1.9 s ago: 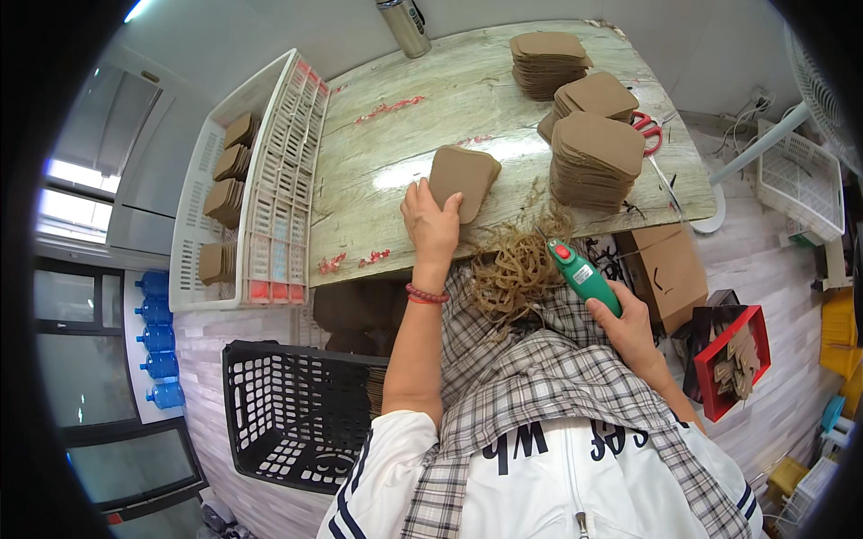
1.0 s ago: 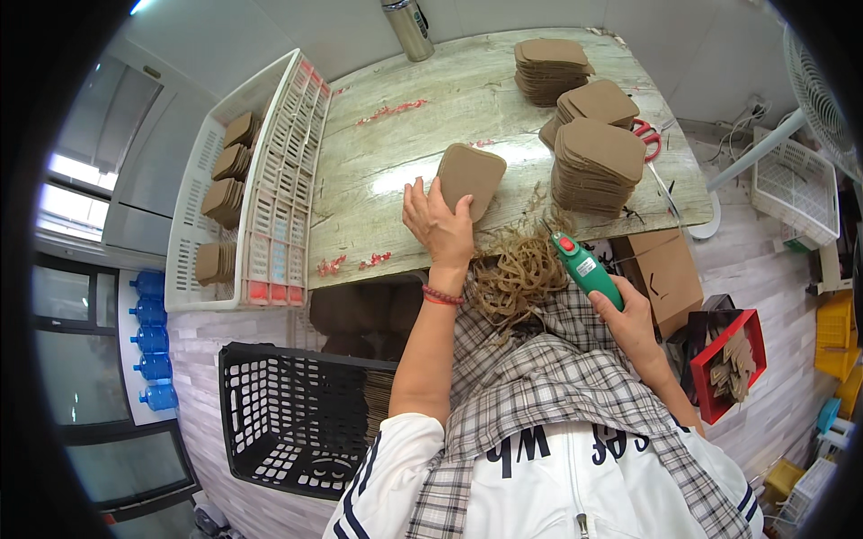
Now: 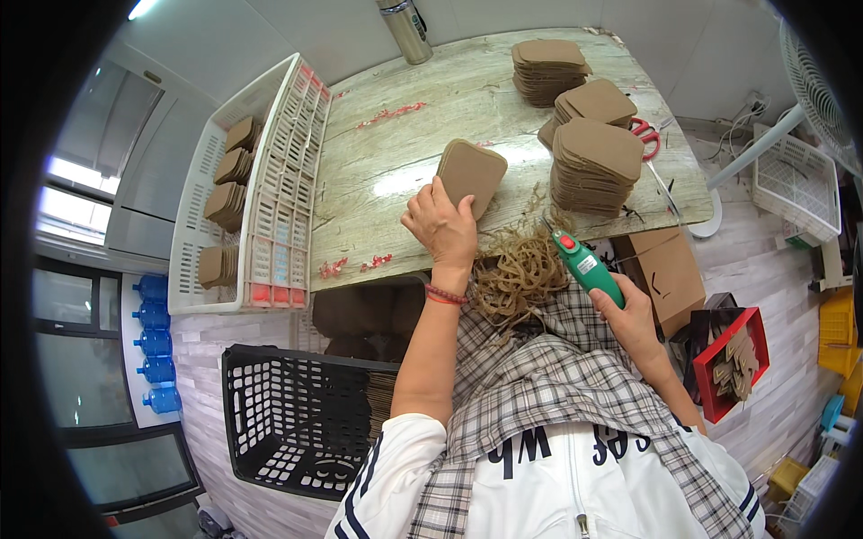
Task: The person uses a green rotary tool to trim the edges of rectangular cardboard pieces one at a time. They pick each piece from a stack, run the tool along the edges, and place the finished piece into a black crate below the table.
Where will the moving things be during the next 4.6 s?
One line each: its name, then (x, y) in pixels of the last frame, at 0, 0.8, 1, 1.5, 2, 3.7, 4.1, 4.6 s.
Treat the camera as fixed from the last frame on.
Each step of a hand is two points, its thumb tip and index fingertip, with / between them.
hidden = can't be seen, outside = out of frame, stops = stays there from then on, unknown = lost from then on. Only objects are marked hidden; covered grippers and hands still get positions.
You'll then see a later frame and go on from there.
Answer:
green electric cutter: (589, 269) (589, 270) (590, 270) (589, 265) (585, 241) (618, 253) (607, 267) (594, 270)
brown rounded cardboard piece: (471, 179) (481, 181) (478, 179) (468, 176) (447, 162) (505, 212) (513, 243) (489, 259)
left hand: (469, 201)/(440, 179) (470, 198)/(448, 175) (467, 195)/(444, 176) (466, 190)/(438, 184) (451, 178)/(438, 162) (492, 228)/(493, 199) (498, 256)/(504, 224) (474, 259)/(475, 238)
right hand: (594, 294)/(599, 281) (594, 293)/(599, 280) (595, 292)/(598, 279) (595, 290)/(600, 277) (590, 265)/(589, 257) (636, 268)/(625, 270) (621, 282)/(616, 280) (610, 284)/(604, 284)

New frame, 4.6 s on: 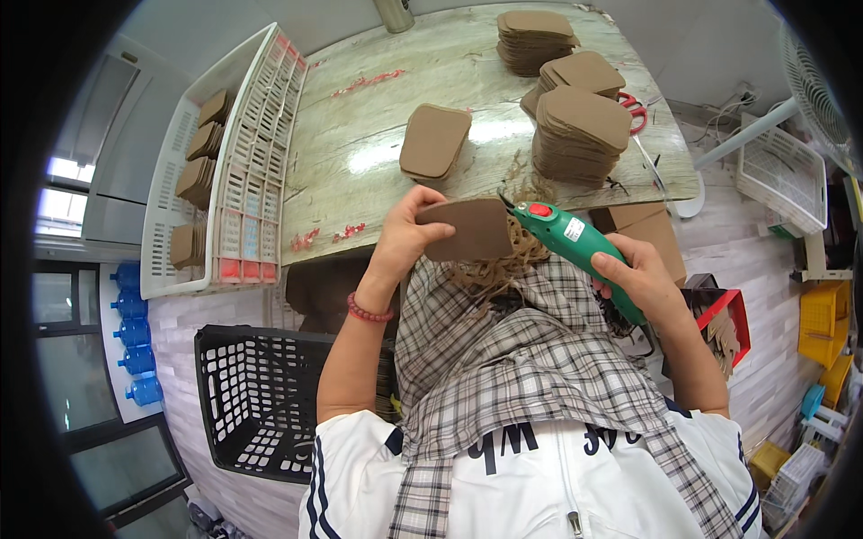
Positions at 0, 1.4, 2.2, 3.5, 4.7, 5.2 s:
green electric cutter: (577, 243) (531, 258) (556, 248) (561, 212) (594, 232) (576, 234)
brown rounded cardboard piece: (467, 229) (468, 286) (355, 194) stops
brown rounded cardboard piece: (434, 141) (434, 141) (433, 139) (432, 133) (480, 198) (491, 235)
left hand: (451, 230)/(452, 208) (466, 259)/(469, 244) (435, 161)/(400, 139) (444, 149)/(429, 129) (465, 211)/(469, 180) (472, 243)/(480, 214)
right hand: (594, 258)/(587, 258) (543, 267)/(543, 271) (564, 261)/(564, 267) (572, 231)/(567, 234) (609, 248)/(601, 242) (591, 246)/(584, 251)

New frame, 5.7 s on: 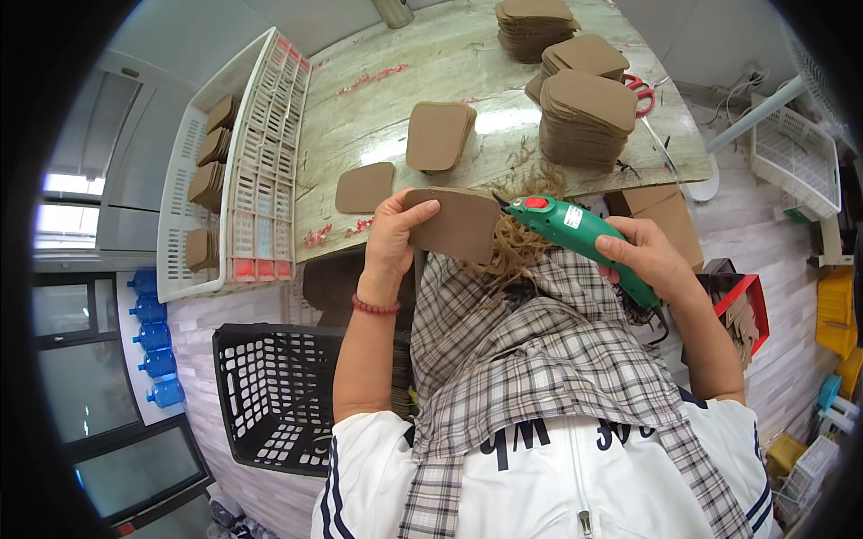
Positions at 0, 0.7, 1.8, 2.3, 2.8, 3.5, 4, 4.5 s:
green electric cutter: (581, 232) (565, 243) (571, 239) (576, 216) (575, 198) (586, 176) (601, 215) (582, 221)
brown rounded cardboard piece: (452, 224) (481, 257) (357, 192) stops
brown rounded cardboard piece: (437, 136) (437, 136) (440, 133) (434, 119) (443, 118) (491, 152) (482, 181) (494, 222)
left hand: (435, 202)/(436, 197) (475, 232)/(476, 223) (446, 152)/(402, 136) (449, 136)/(432, 130) (456, 132)/(436, 117) (504, 173)/(488, 149) (471, 200)/(470, 173) (477, 233)/(483, 205)
right hand: (598, 241)/(592, 249) (580, 255)/(582, 261) (582, 250)/(581, 257) (585, 232)/(581, 236) (583, 216)/(579, 217) (598, 194)/(588, 195) (617, 230)/(609, 228) (600, 235)/(595, 239)

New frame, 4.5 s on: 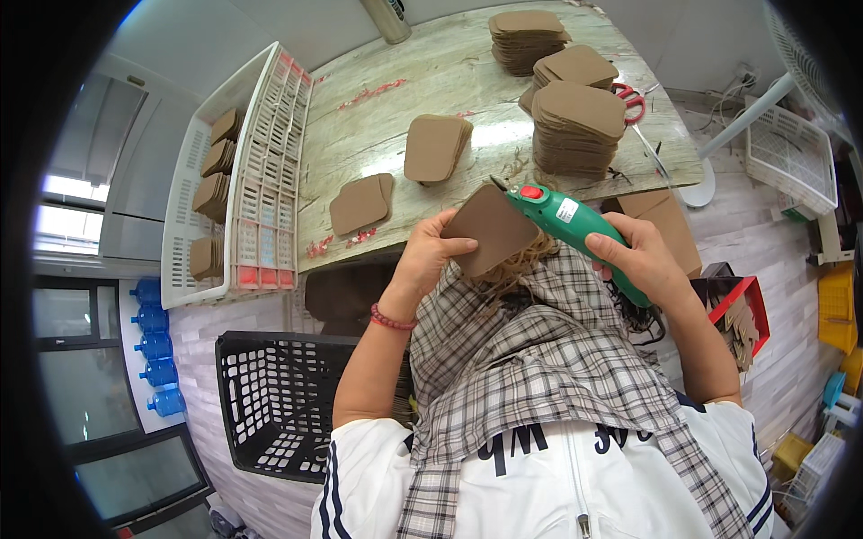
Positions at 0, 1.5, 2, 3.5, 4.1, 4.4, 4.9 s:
green electric cutter: (573, 226) (542, 235) (565, 245) (571, 247) (573, 214) (571, 205) (574, 197)
brown rounded cardboard piece: (489, 232) (409, 228) (365, 205) stops
brown rounded cardboard piece: (433, 148) (433, 148) (433, 148) (443, 137) (429, 125) (434, 125) (469, 137)
left hand: (473, 243)/(479, 215) (393, 213)/(395, 202) (395, 170)/(357, 147) (443, 152)/(409, 140) (435, 140)/(421, 131) (447, 138)/(435, 126) (480, 151)/(473, 138)
right hand: (591, 240)/(587, 244) (554, 247)/(553, 253) (576, 256)/(575, 261) (580, 259)/(579, 262) (582, 230)/(578, 232) (579, 221)/(574, 223) (581, 217)/(576, 218)

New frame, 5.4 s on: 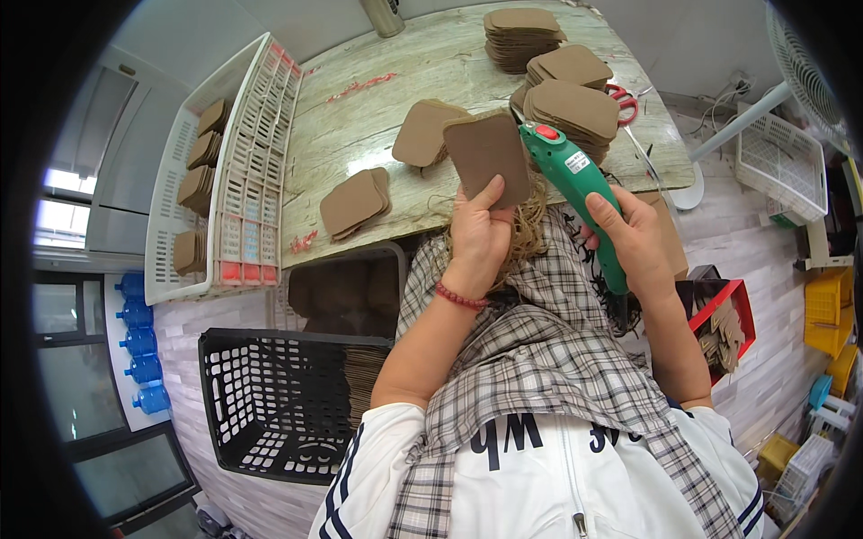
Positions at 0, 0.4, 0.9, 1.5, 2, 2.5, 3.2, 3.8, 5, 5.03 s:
green electric cutter: (578, 181) (592, 217) (576, 219) (572, 236) (562, 242) (540, 223) (560, 243) (561, 209) (581, 185) (585, 188)
brown rounded cardboard piece: (487, 159) (473, 175) (488, 214) (444, 221) (468, 241) (415, 217) (350, 201) stops
brown rounded cardboard piece: (423, 132) (423, 132) (423, 132) (423, 132) (423, 132) (423, 132) (427, 133) (425, 128) (482, 164) (480, 166)
left hand: (498, 178)/(484, 156) (464, 195)/(458, 163) (473, 227)/(476, 198) (429, 204)/(431, 192) (456, 220)/(460, 209) (399, 203)/(400, 191) (426, 147)/(397, 133) (436, 137)/(425, 124) (491, 181)/(481, 159) (486, 183)/(478, 160)
right hand: (591, 197)/(582, 204) (607, 229)/(599, 230) (590, 233)/(584, 235) (590, 245)/(584, 253) (578, 253)/(578, 259) (554, 235)/(555, 247) (571, 255)/(568, 259) (570, 225)/(565, 227) (597, 201)/(585, 205) (600, 203)/(588, 207)

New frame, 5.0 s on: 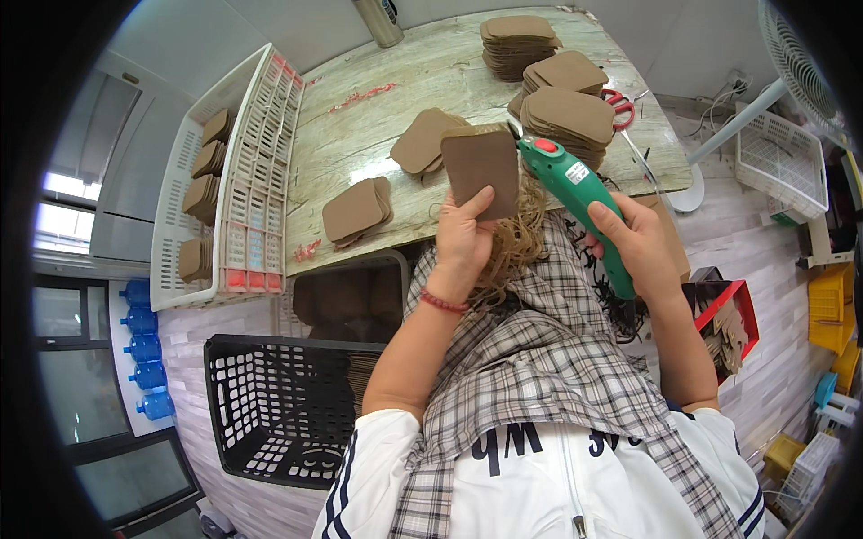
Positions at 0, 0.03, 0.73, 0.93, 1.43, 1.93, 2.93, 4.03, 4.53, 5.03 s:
green electric cutter: (577, 190) (581, 193) (572, 229) (572, 232) (564, 252) (553, 254) (557, 248) (562, 217) (569, 196) (587, 221)
brown rounded cardboard piece: (480, 172) (479, 174) (485, 224) (476, 234) (441, 238) (468, 255) (351, 208) stops
brown rounded cardboard piece: (423, 141) (423, 141) (423, 141) (423, 141) (423, 141) (423, 141) (429, 139) (440, 147) (486, 168) (478, 193)
left hand: (489, 189)/(479, 167) (485, 190)/(477, 169) (472, 238)/(475, 210) (463, 240)/(466, 215) (427, 218)/(427, 209) (461, 236)/(462, 225) (411, 153)/(387, 133) (457, 157)/(435, 134) (499, 184)/(482, 162) (474, 211)/(473, 177)
right hand: (592, 205)/(582, 210) (595, 207)/(585, 212) (585, 245)/(578, 242) (586, 245)/(580, 249) (579, 259)/(576, 266) (568, 266)/(567, 267) (567, 259)/(566, 264) (570, 230)/(565, 235) (579, 213)/(572, 219) (600, 233)/(593, 236)

